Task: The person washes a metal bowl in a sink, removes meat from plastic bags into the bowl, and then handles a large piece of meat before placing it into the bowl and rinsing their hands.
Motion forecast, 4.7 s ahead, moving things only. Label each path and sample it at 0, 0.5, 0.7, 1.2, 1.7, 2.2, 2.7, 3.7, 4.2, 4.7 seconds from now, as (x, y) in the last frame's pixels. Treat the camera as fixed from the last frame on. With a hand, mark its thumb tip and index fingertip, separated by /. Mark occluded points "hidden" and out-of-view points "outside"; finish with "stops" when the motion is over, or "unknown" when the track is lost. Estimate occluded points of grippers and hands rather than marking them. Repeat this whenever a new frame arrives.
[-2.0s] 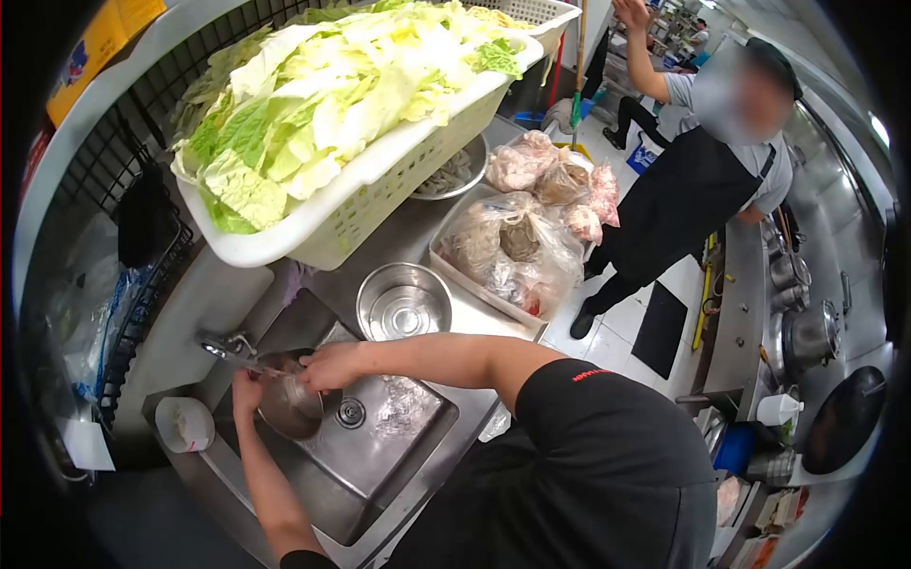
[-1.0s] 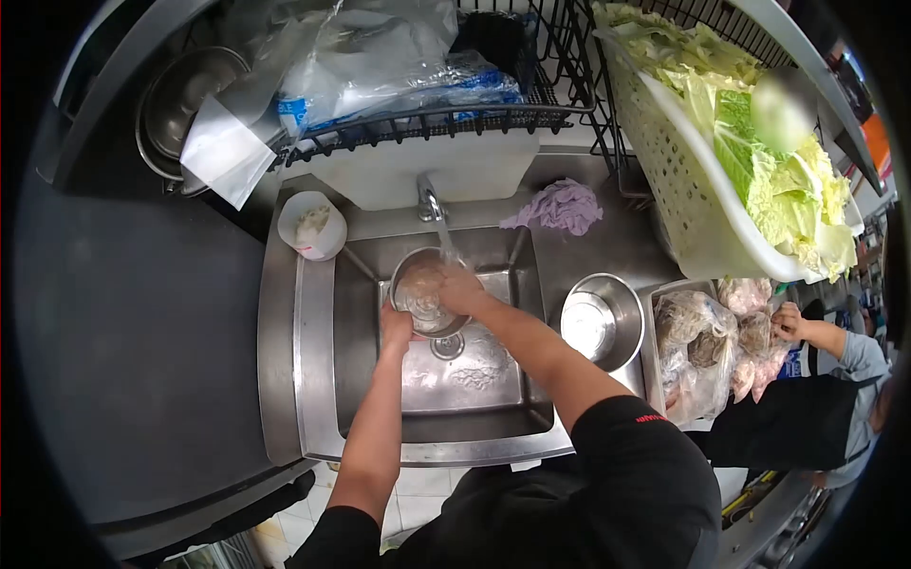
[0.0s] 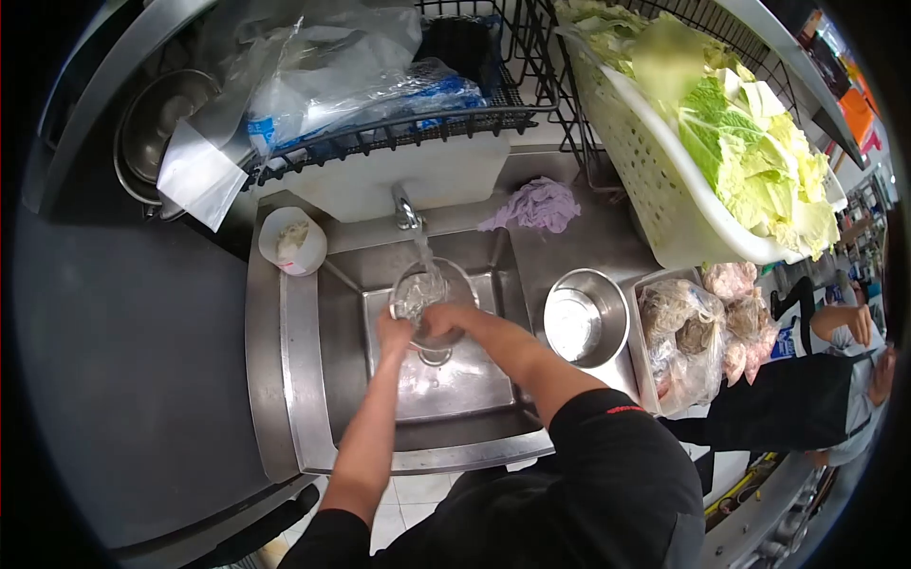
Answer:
steel bowl: (433, 302) (427, 308) (431, 293) (431, 354) (462, 390) (491, 399) (546, 388) (602, 354) stops
steel pot: (585, 317) (585, 317) (585, 317) (585, 317) (585, 317) (580, 316) (604, 231) stops
left hand: (403, 320)/(399, 298) (391, 283)/(395, 294) (397, 287)/(403, 295) (416, 216)/(409, 217) (419, 196)/(422, 211) (557, 291)/(549, 295) (570, 273)/(567, 272) (616, 362)/(606, 356) (760, 312)/(741, 293) (763, 310)/(746, 305)
right hand: (420, 328)/(420, 322) (428, 310)/(433, 311) (433, 322)/(437, 319) (487, 336)/(470, 346) (521, 367)/(505, 376) (553, 382)/(533, 385) (601, 384)/(584, 383) (761, 346)/(763, 341) (756, 324)/(748, 325) (763, 326)/(758, 324)

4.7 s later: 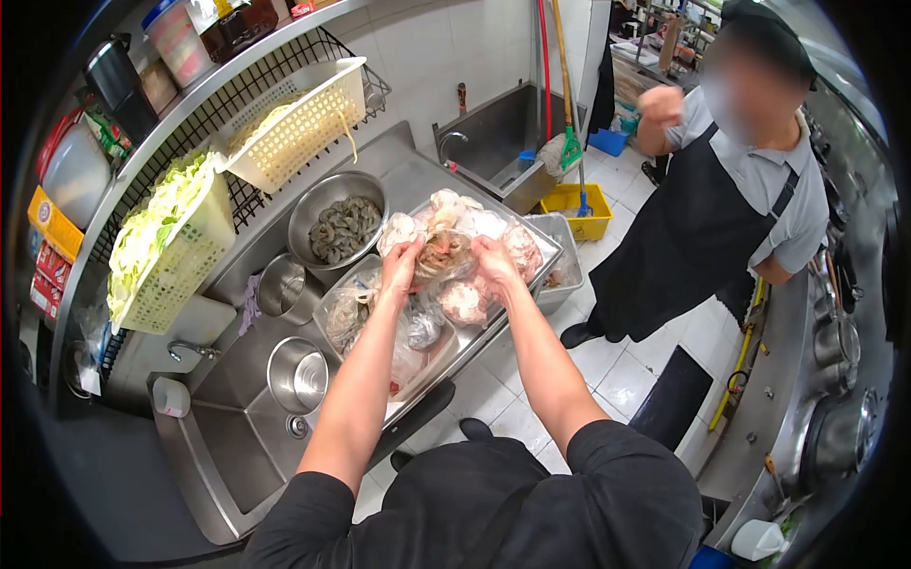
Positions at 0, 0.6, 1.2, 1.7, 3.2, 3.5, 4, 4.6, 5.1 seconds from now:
small plastic meat bag: (444, 256) (357, 263) (261, 325) (264, 344) (289, 363) (290, 369) (271, 358) (336, 283) (559, 191)
lump of red meat: hidden hidden hidden hidden hidden hidden (280, 394) (290, 371) (311, 366)
left hand: (420, 239)/(418, 247) (330, 256)/(335, 256) (229, 321)/(251, 316) (239, 332)/(247, 329) (259, 326)/(266, 330) (240, 331)/(250, 336) (215, 294)/(224, 298) (316, 383)/(306, 353) (322, 383)/(313, 350)
right hand: (470, 243)/(464, 246) (384, 237)/(383, 248) (268, 296)/(276, 307) (263, 331)/(258, 318) (290, 355)/(285, 351) (298, 351)/(293, 352) (264, 351)/(262, 338) (347, 285)/(342, 271) (567, 192)/(564, 185)

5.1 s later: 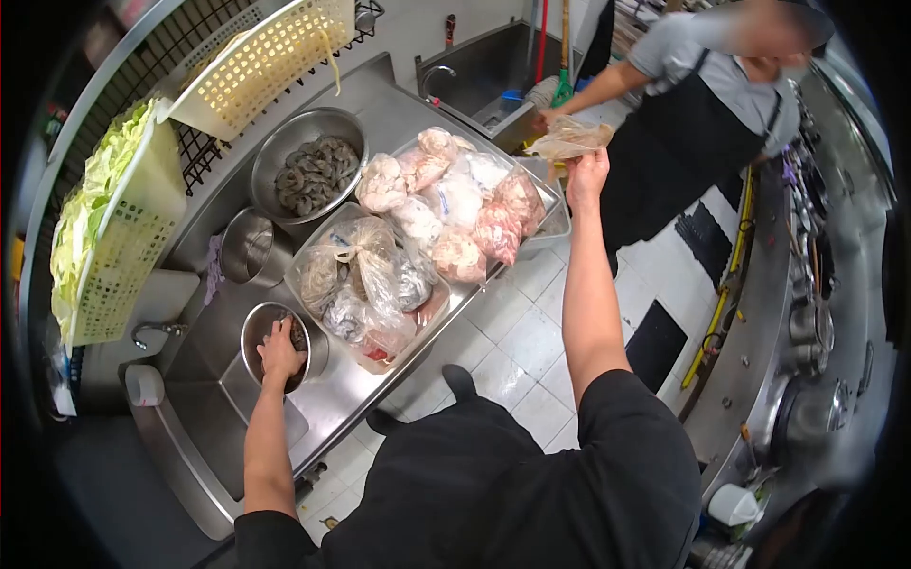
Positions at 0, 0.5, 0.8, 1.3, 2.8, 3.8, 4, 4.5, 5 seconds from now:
lump of red meat: (289, 341) (273, 340) (264, 359) (259, 376) (224, 388) (226, 387) (224, 387) (224, 385) (237, 389)
left hand: (301, 355)/(288, 319) (287, 349)/(274, 324) (301, 360)/(277, 334) (293, 380)/(270, 347) (250, 364)/(244, 353) (248, 356)/(230, 348) (243, 349)/(227, 343) (250, 342)/(232, 334) (253, 358)/(256, 354)
right hand: (582, 142)/(578, 134) (366, 218)/(366, 211) (286, 352)/(267, 334) (296, 360)/(277, 344) (270, 406)/(239, 344) (268, 374)/(264, 342) (269, 375)/(257, 330) (264, 375)/(255, 341) (262, 373)/(264, 346)

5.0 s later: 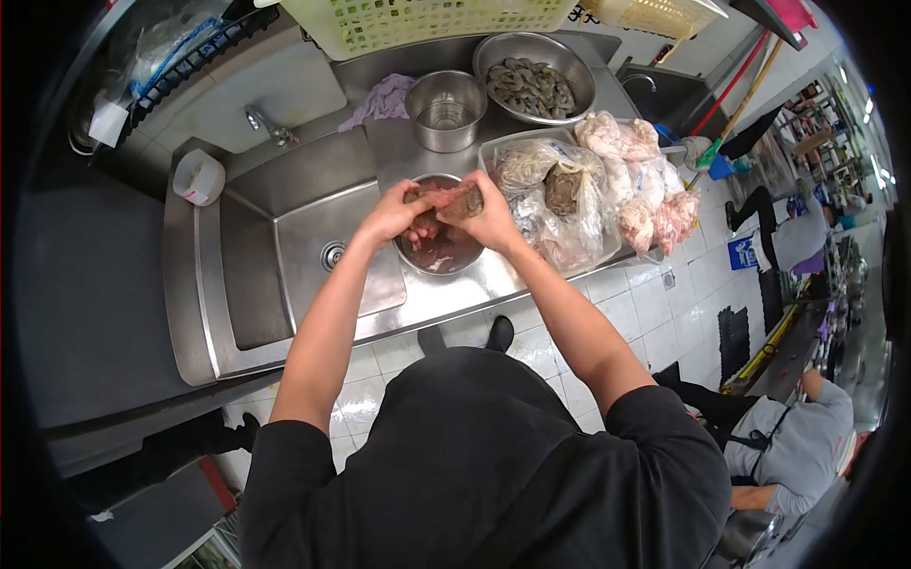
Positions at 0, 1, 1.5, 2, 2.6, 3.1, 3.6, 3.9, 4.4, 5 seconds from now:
lump of red meat: (444, 213) (437, 210) (431, 215) (431, 211) (441, 215) (441, 224) stops
left hand: (432, 199)/(427, 198) (410, 188)/(415, 184) (410, 189)/(405, 182) (411, 188)/(405, 181) (438, 204)/(423, 188) (426, 200)/(427, 193) (440, 205)/(445, 198) (438, 197)/(444, 192) (431, 200)/(431, 194) (434, 200)/(436, 193)
right hand: (443, 217)/(462, 193) (448, 168)/(441, 177) (413, 187)/(421, 184) (417, 194)/(430, 180) (448, 175)/(445, 185) (446, 206)/(440, 198) (446, 213)/(449, 197) (449, 209)/(448, 192) (449, 207)/(441, 194) (443, 202)/(444, 195)

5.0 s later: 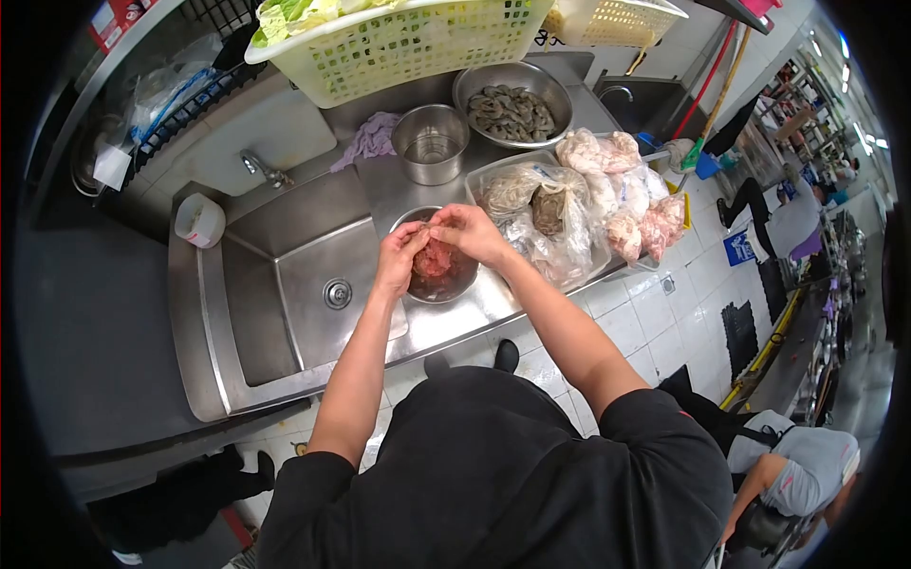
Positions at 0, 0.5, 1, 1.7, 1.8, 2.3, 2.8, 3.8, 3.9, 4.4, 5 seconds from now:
bag of brown meat: (548, 211) (548, 211) (548, 211) (548, 211) (548, 211) (548, 211) (562, 213) (512, 200) (511, 201) (520, 226) (526, 218)
large clear plastic bag: (559, 240) (559, 240) (559, 240) (563, 224) (568, 221) (576, 232) (621, 233) (597, 213) (608, 203) (586, 181) (586, 181)
left hand: (425, 232)/(426, 225) (420, 220)/(420, 216) (361, 208)/(360, 202) (435, 232)/(424, 219) (499, 229)/(490, 215) (570, 271)/(566, 263) (599, 231)/(565, 199) (538, 203)/(520, 187) (531, 208)/(512, 187) (536, 224)/(509, 199) (544, 227)/(537, 193)
right hand: (433, 233)/(434, 226) (430, 183)/(431, 179) (419, 145)/(420, 146) (563, 195)/(562, 173) (562, 188)/(561, 168) (563, 178)/(557, 171) (599, 168)/(596, 184) (599, 196)/(594, 187) (603, 185)/(599, 172) (554, 220)/(541, 190) (570, 226)/(564, 191)

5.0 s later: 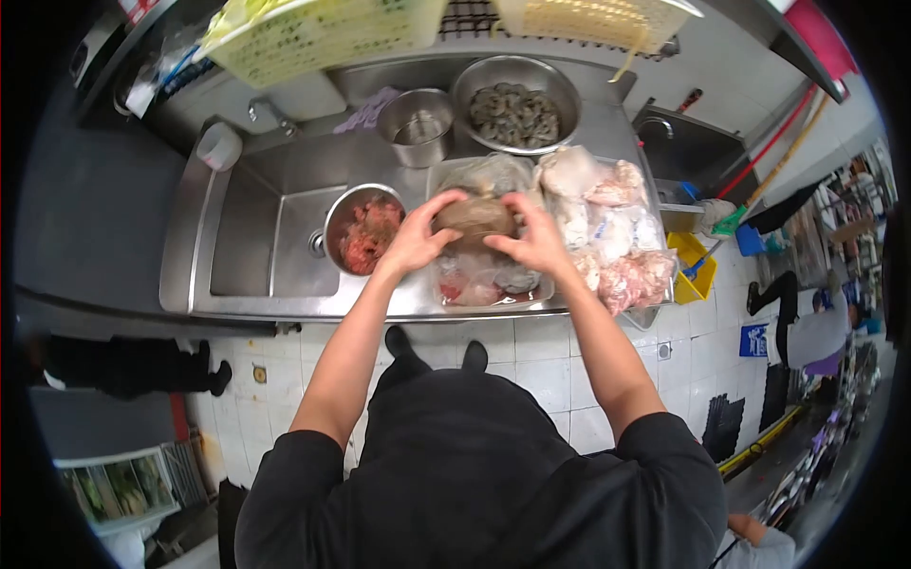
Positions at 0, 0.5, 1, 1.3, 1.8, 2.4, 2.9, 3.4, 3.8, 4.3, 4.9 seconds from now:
bag of brown meat: (474, 223) (475, 252) (472, 250) (468, 246) (475, 241) (486, 225) (476, 219) (474, 218) (471, 222) (498, 226) (502, 225)
left hand: (458, 235)/(463, 197) (443, 261)/(462, 237) (429, 266)/(448, 249) (457, 279)/(465, 245) (466, 248)/(463, 228) (464, 204)/(453, 200) (463, 210)/(462, 201) (454, 211)/(454, 199) (447, 194)/(445, 191) (477, 181)/(473, 183) (465, 185)/(473, 195)
right hand: (490, 242)/(502, 203) (482, 255)/(480, 222) (470, 278)/(487, 277) (475, 265)/(485, 276) (476, 245)/(491, 264) (477, 235)/(488, 220) (470, 226)/(483, 205) (476, 217)/(486, 200) (499, 241)/(496, 225) (536, 251)/(531, 231) (544, 237)/(548, 220)

